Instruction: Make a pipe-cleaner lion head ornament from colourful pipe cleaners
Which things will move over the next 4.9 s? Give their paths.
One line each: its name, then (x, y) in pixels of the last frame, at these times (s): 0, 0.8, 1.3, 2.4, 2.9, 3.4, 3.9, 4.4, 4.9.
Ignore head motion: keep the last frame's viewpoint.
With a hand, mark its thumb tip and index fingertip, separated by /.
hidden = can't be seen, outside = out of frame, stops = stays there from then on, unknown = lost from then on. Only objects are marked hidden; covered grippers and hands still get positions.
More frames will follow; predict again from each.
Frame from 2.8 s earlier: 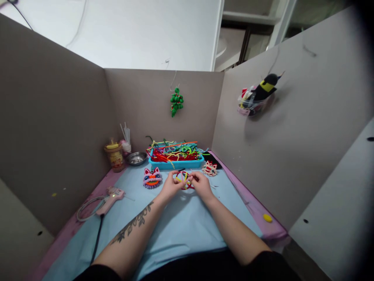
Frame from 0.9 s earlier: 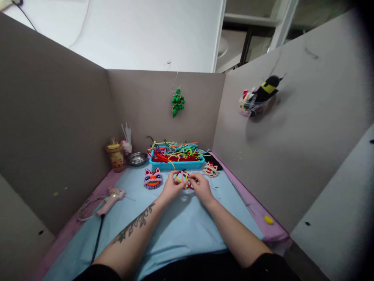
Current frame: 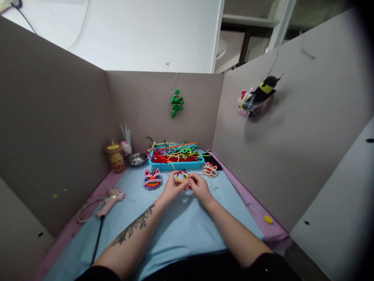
right hand: (190, 179)/(188, 180) (191, 177)/(189, 176) (184, 184)/(183, 186) (184, 180)/(187, 180) (184, 181)/(185, 180) (183, 182)/(184, 180) (186, 180)/(187, 177) stops

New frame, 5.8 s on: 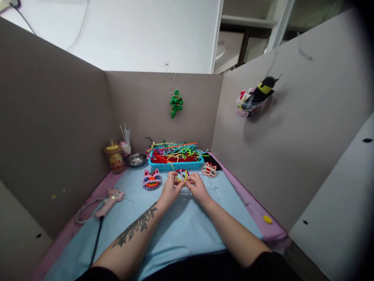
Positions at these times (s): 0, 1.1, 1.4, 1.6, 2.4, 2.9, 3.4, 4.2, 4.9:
left hand: (184, 182)/(179, 176) (185, 182)/(180, 175) (185, 181)/(180, 175) (183, 180)/(178, 174) (185, 180)/(177, 174) (181, 179)/(177, 168) (181, 179)/(178, 169) (181, 177)/(175, 169) (179, 179)/(175, 172)

